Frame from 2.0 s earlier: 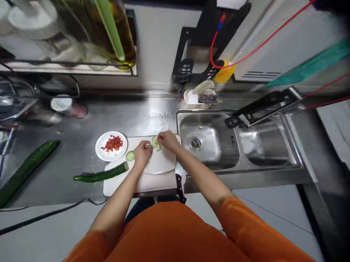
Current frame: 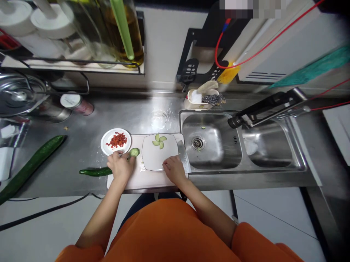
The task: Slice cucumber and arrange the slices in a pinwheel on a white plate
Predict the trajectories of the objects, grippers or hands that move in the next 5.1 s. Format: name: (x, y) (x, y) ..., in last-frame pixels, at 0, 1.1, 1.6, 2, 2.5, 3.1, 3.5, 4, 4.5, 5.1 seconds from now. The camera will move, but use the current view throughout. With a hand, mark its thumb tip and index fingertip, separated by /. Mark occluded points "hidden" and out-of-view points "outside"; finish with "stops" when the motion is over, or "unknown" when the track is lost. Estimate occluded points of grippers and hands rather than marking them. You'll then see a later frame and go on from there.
half-moon cucumber slice: hidden (155, 157) (164, 161) (167, 155) stops
half-moon cucumber slice: hidden hidden (167, 161) (173, 151) (172, 148) stops
left hand: (132, 156)/(129, 154) (155, 157)/(151, 158) (165, 155)/(165, 157) (164, 155)/(163, 151) (163, 153)/(164, 152) (165, 155)/(167, 155) (165, 155)/(167, 155) (165, 155)/(167, 155) (140, 153)/(141, 150) (133, 153)/(130, 153)
right hand: (165, 163)/(163, 165) (160, 155)/(157, 153) (168, 159)/(165, 159) (175, 149)/(173, 149) (174, 146)/(173, 146) (175, 158)/(173, 150) (175, 159)/(173, 150) (174, 159)/(173, 151) (168, 171)/(166, 164) (164, 171)/(162, 166)

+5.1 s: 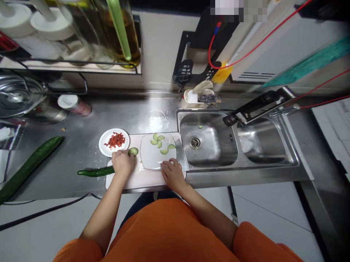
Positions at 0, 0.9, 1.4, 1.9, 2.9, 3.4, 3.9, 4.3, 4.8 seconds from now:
half-moon cucumber slice: hidden (151, 156) (162, 160) (166, 148) (167, 145) stops
left hand: (131, 153)/(129, 153) (150, 156)/(146, 156) (161, 157)/(158, 157) (163, 150)/(163, 148) (164, 145)/(164, 144) (164, 144)/(164, 144) (163, 151)/(164, 150) stops
right hand: (163, 170)/(161, 165) (155, 156)/(151, 152) (165, 161)/(163, 163) (172, 154)/(171, 153) (174, 151)/(172, 153) (173, 151)/(172, 152) (172, 157)/(170, 156) stops

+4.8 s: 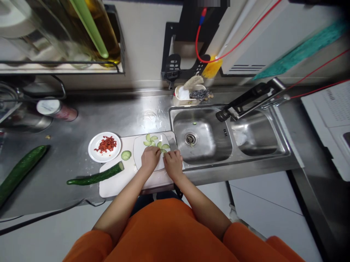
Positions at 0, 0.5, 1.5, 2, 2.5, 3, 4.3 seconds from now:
half-moon cucumber slice: hidden hidden hidden hidden (142, 159) (149, 162) (149, 158)
left hand: (159, 150)/(160, 152) (159, 150)/(160, 152) (125, 157)/(123, 157) (124, 156)/(122, 152) (138, 160)/(138, 158) (147, 157)/(147, 158) (149, 160)/(150, 159)
right hand: (164, 156)/(164, 156) (164, 158)/(165, 156) (158, 171)/(157, 170) (157, 172)/(157, 171) (149, 161)/(146, 154) (153, 160)/(151, 161) (155, 171)/(153, 167)

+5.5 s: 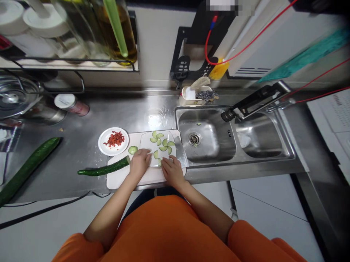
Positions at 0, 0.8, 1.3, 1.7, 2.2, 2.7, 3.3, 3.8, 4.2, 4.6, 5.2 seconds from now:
half-moon cucumber slice: hidden hidden (138, 152) (152, 154) (155, 154) (155, 158) stops
left hand: (149, 154)/(150, 151) (131, 152)/(129, 151) (135, 153)/(134, 153) (150, 154)/(147, 154) (153, 155)/(152, 151) (152, 161)/(152, 157) (153, 163)/(154, 160) (153, 163)/(154, 159) (153, 163)/(155, 161) (153, 163)/(156, 161) (129, 154)/(128, 150)
right hand: (163, 166)/(160, 161) (164, 167)/(161, 163) (161, 162)/(156, 159) (155, 152)/(153, 153) (159, 154)/(157, 154) (160, 153)/(160, 154) (161, 154)/(160, 156) (159, 154)/(160, 155) (160, 154)/(160, 156) (160, 155)/(160, 157) (168, 162)/(167, 163)

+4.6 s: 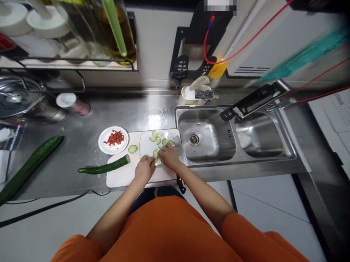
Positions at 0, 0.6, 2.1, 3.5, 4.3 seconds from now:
half-moon cucumber slice: hidden hidden (136, 153) (145, 148) (145, 148)
left hand: (153, 162)/(156, 160) (129, 152)/(128, 149) (135, 151)/(132, 150) (142, 149)/(141, 149) (141, 149)/(142, 147)
right hand: (159, 154)/(160, 156) (167, 161)/(166, 162) (161, 156)/(158, 155) (153, 143)/(151, 146) (154, 144)/(152, 145)

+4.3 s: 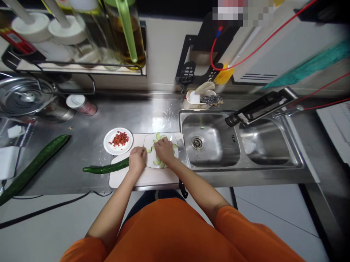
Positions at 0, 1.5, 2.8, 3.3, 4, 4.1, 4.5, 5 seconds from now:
half-moon cucumber slice: hidden hidden hidden (145, 151) (149, 149) (149, 146) stops
left hand: (144, 151)/(146, 150) (144, 152)/(145, 150) (137, 152)/(137, 153) (142, 151)/(140, 152) (149, 148)/(147, 146) (149, 147)/(147, 144) stops
right hand: (157, 147)/(156, 148) (157, 155)/(155, 152) (154, 158)/(150, 154) (150, 151)/(147, 151) (155, 153)/(153, 151) (156, 152)/(154, 149) stops

